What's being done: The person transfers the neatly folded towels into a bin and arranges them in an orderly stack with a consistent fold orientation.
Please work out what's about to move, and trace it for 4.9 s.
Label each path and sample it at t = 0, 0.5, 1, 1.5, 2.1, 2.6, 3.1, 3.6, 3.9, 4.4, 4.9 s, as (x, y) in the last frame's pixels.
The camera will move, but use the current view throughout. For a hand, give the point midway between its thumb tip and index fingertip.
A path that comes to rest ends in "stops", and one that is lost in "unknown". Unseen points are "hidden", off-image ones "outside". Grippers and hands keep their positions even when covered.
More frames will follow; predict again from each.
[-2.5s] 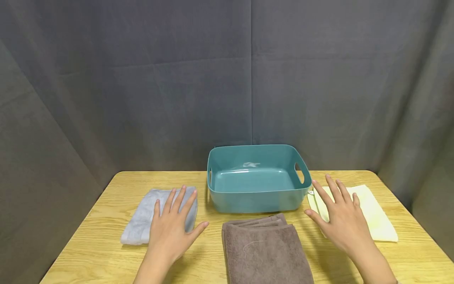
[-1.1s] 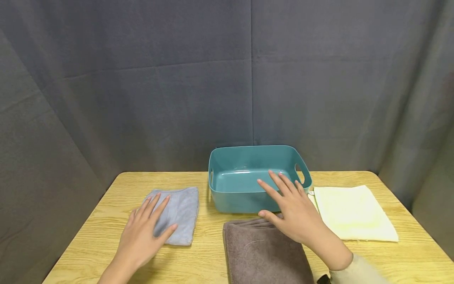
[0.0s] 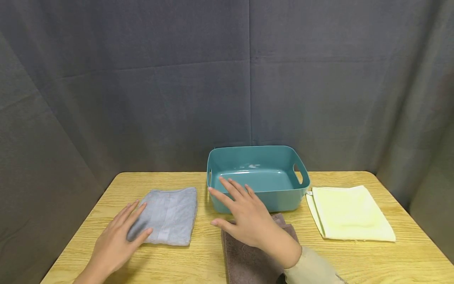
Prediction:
left hand: (156, 212) (150, 211) (145, 205) (145, 199) (148, 203) (146, 205) (145, 209) (144, 214) (147, 218) stops
right hand: (212, 201) (198, 199) (189, 193) (183, 188) (185, 191) (194, 193) (196, 197) (193, 208) (192, 216) (192, 212) (192, 209)

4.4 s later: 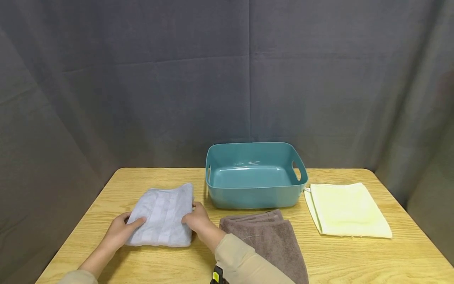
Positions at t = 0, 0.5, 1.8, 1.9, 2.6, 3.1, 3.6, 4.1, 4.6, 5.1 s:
light blue folded towel: (162, 217) (163, 216) (167, 216) (169, 217) (180, 222) (196, 224) (211, 224) (226, 222) (238, 217) (253, 209)
left hand: (147, 211) (148, 211) (151, 211) (153, 212) (162, 216) (176, 216) (189, 217) (203, 215) (214, 209) (225, 201)
right hand: (191, 207) (191, 204) (197, 204) (199, 205) (210, 211) (225, 214) (239, 213) (253, 212) (265, 210) (279, 203)

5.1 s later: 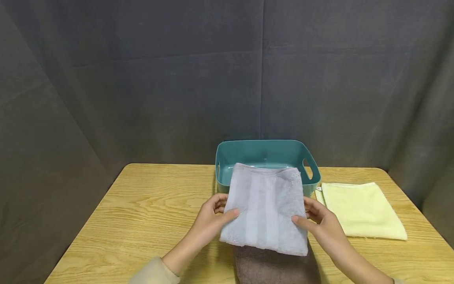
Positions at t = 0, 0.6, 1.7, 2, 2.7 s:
light blue folded towel: (265, 208) (271, 201) (268, 177) (266, 173) (268, 158)
left hand: (236, 199) (241, 194) (239, 174) (238, 171) (241, 159)
right hand: (291, 203) (298, 196) (294, 174) (292, 169) (292, 156)

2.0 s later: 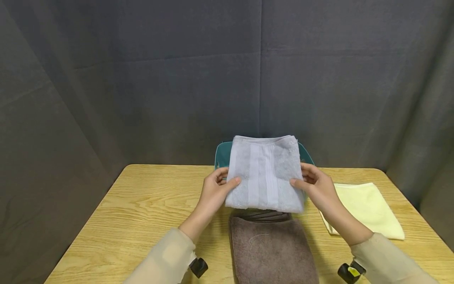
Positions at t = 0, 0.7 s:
light blue folded towel: (265, 174) (266, 159)
left hand: (237, 171) (239, 159)
right hand: (290, 170) (290, 156)

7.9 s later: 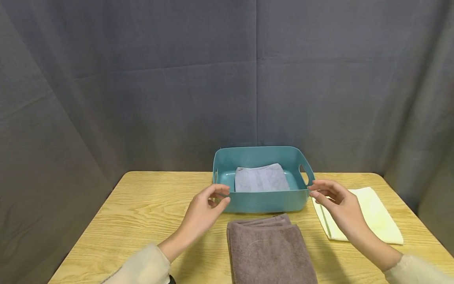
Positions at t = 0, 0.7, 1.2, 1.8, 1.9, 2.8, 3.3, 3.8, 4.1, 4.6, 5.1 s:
brown folded towel: (270, 252) (270, 252) (270, 252) (270, 252) (270, 252) (270, 254) (270, 255) (271, 255) (271, 254) (273, 249) (275, 243)
left hand: (231, 191) (231, 212) (232, 224) (234, 233) (235, 233) (237, 237) (238, 239) (239, 238) (240, 237) (240, 230) (242, 221)
right hand: (307, 185) (308, 209) (303, 222) (303, 231) (302, 232) (290, 226) (290, 232) (290, 232) (290, 232) (295, 226) (300, 219)

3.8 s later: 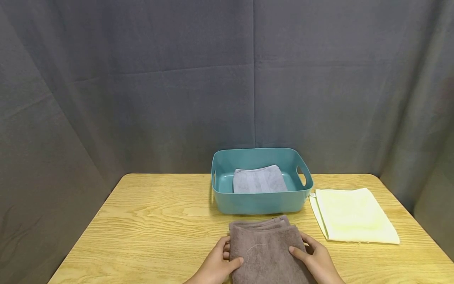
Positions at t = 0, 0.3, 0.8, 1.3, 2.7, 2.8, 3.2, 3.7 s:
brown folded towel: (269, 256) (269, 255) (272, 250) (273, 244) (276, 204) (276, 200) (272, 190) (269, 177)
left hand: (238, 240) (238, 238) (239, 231) (240, 222) (242, 184) (241, 181) (238, 174) (236, 163)
right hand: (288, 233) (288, 233) (293, 226) (298, 220) (302, 189) (302, 186) (298, 178) (294, 166)

